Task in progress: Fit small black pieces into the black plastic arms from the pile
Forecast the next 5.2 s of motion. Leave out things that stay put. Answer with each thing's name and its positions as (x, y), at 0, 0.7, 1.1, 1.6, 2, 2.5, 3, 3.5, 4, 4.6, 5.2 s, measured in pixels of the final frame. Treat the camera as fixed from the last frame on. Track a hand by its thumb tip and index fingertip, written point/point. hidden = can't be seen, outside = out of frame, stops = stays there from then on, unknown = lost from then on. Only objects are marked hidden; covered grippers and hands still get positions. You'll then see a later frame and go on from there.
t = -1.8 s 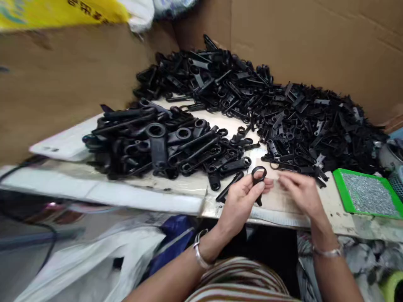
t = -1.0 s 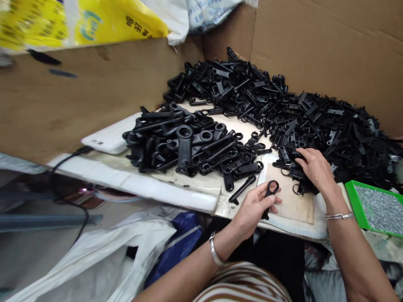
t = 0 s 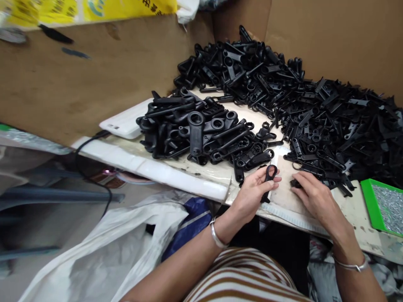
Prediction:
black plastic arm with ring end: (269, 180) (286, 184) (289, 175) (292, 183) (289, 182) (291, 188) (270, 168) hidden hidden hidden hidden
small black round insert: (295, 183) (298, 186) (316, 182) (298, 176) (295, 177) (295, 186) (275, 167) hidden hidden hidden hidden
small black round insert: hidden hidden hidden hidden hidden hidden hidden hidden (355, 151) (373, 199) (325, 194)
left hand: (280, 181)/(279, 172) (298, 189)/(299, 178) (297, 182)/(303, 170) (301, 192)/(310, 173) (291, 191)/(302, 171) (293, 193)/(298, 182) (269, 174)/(271, 154) (223, 143)/(233, 122) (266, 151)/(274, 135) (338, 167)/(339, 166) (316, 201)/(310, 189)
right hand: (295, 188)/(289, 177) (296, 191)/(294, 181) (314, 186)/(313, 173) (300, 181)/(297, 170) (295, 183)/(290, 173) (297, 190)/(296, 183) (271, 169)/(270, 179) (260, 126)/(262, 124) (346, 153)/(351, 145) (367, 202)/(370, 194) (324, 197)/(318, 187)

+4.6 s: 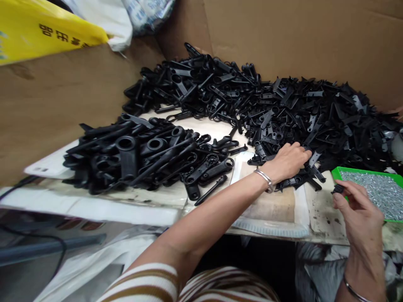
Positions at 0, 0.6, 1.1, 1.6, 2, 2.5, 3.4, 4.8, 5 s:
black plastic arm with ring end: hidden (265, 196) (252, 197) (252, 199) (254, 197) (255, 198) (256, 196) hidden hidden
small black round insert: (339, 189) (285, 195) (272, 194) (260, 190) (262, 189) (259, 187) (259, 191) hidden hidden
small black round insert: hidden hidden hidden hidden hidden hidden hidden (285, 141) (295, 156)
left hand: (303, 161)/(305, 160) (266, 208)/(263, 194) (256, 216)/(263, 188) (255, 211)/(261, 183) (257, 211)/(262, 182) (255, 211)/(259, 182) (250, 213)/(259, 185) (194, 170)/(201, 153) (201, 174)/(204, 159)
right hand: (333, 193)/(336, 184) (282, 199)/(278, 188) (269, 202)/(268, 185) (258, 197)/(260, 185) (259, 195)/(262, 184) (257, 193)/(261, 182) (258, 196)/(259, 187) (280, 147)/(282, 139) (291, 157)/(297, 151)

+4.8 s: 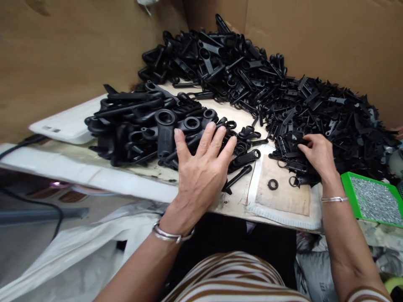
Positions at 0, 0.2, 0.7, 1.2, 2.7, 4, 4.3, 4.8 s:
black plastic arm with ring end: hidden hidden hidden (295, 178) (291, 199) (286, 217) (279, 205) (243, 167)
small black round insert: (305, 141) (316, 157) (325, 187) (303, 201) (297, 190) (291, 215) (282, 202) hidden
left hand: (232, 156)/(241, 141) (237, 161)/(243, 147) (303, 176)/(303, 174) (293, 184)/(297, 182) (299, 218)/(304, 190) (288, 224)/(294, 206) (271, 213)/(282, 197) (245, 173)/(245, 172)
right hand: (300, 146)/(302, 139) (312, 157)/(318, 153) (323, 190)/(329, 179) (302, 212)/(299, 203) (296, 195)/(298, 185) (288, 214)/(281, 208) (291, 201)/(283, 193) (313, 184)/(310, 182)

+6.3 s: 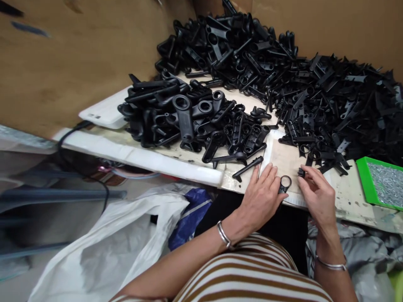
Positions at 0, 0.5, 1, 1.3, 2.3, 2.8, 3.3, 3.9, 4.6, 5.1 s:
small black round insert: (302, 172) (307, 182) (308, 186) (297, 180) (298, 177) (296, 179) (299, 189) (294, 182) (296, 180) (296, 179)
black plastic arm with ring end: (283, 185) (294, 190) (290, 182) (289, 183) (291, 180) (291, 182) (296, 191) (288, 184) (291, 183) (291, 182)
left hand: (286, 194)/(283, 178) (296, 200)/(293, 193) (293, 188)/(297, 178) (295, 192)/(302, 178) (294, 187)/(304, 174) (293, 188)/(301, 181) (299, 200)/(302, 181) (288, 193)/(298, 174) (293, 195)/(304, 179) (292, 195)/(302, 181)
right hand: (299, 177)/(298, 166) (304, 186)/(307, 175) (305, 191)/(310, 181) (297, 185)/(297, 175) (300, 186)/(300, 172) (297, 188)/(295, 174) (296, 191)/(295, 178) (297, 190)/(292, 176) (296, 188)/(297, 176) (297, 187)/(298, 175)

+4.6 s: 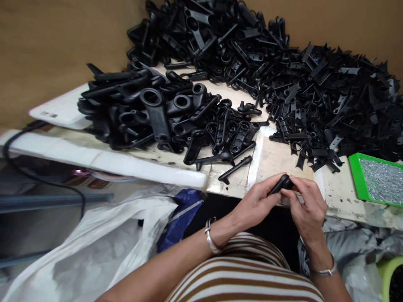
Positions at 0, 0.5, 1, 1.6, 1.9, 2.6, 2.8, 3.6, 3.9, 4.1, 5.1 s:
black plastic arm with ring end: (279, 185) (280, 184) (281, 183) (258, 162) (254, 161) (244, 159) stops
black plastic arm with ring end: hidden hidden (302, 156) (302, 156) (303, 157) (267, 162) (266, 162) (262, 170) (259, 173) (265, 173) (270, 175)
small black round insert: hidden hidden hidden hidden hidden hidden (297, 120) (278, 174) (290, 164) (272, 163) (274, 173)
left hand: (283, 196)/(295, 179) (282, 196)/(293, 181) (285, 191)/(292, 174) (255, 168)/(265, 158) (249, 154)/(257, 143) (277, 162)/(276, 147) (276, 161)/(275, 144) (272, 168)/(275, 159) (270, 173)/(269, 154) (275, 179)/(277, 154) (272, 180)/(280, 166)
right hand: (287, 188)/(288, 176) (287, 187)/(288, 175) (295, 190)/(294, 174) (314, 158)/(311, 151) (310, 157)/(306, 152) (285, 136)/(279, 135) (297, 123)/(292, 117) (277, 178)/(269, 172) (286, 171)/(282, 159) (273, 171)/(272, 159) (275, 175)/(263, 176)

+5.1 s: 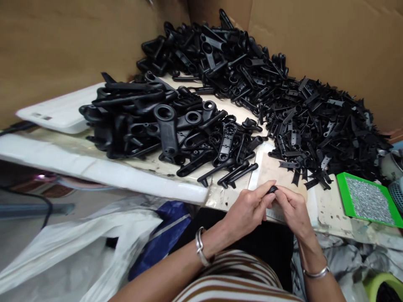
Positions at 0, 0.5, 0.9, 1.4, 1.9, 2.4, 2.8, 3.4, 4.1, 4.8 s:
black plastic arm with ring end: (271, 191) (257, 176) (258, 169) (242, 182) stops
black plastic arm with ring end: hidden hidden hidden hidden (300, 142) (290, 182) (291, 185) (288, 191) (254, 173) (251, 177)
small black round insert: hidden hidden (308, 144) (291, 191) (305, 191) (304, 178) (297, 177) (293, 189) hidden hidden
left hand: (273, 196)/(279, 183) (253, 179)/(263, 170) (259, 173)/(264, 167) (284, 147)/(282, 149) (284, 144)/(291, 144) (301, 188)/(304, 174) (293, 196)/(303, 175) (296, 196)/(298, 183) (265, 184)/(272, 174) (268, 185)/(271, 177)
right hand: (276, 191)/(264, 191) (302, 148)/(299, 146) (309, 144)/(306, 142) (293, 196)/(289, 190) (304, 194)/(301, 185) (304, 184)/(306, 173) (298, 182)/(298, 174) (295, 192)/(287, 181) (287, 136)/(282, 136) (273, 121)/(271, 114)

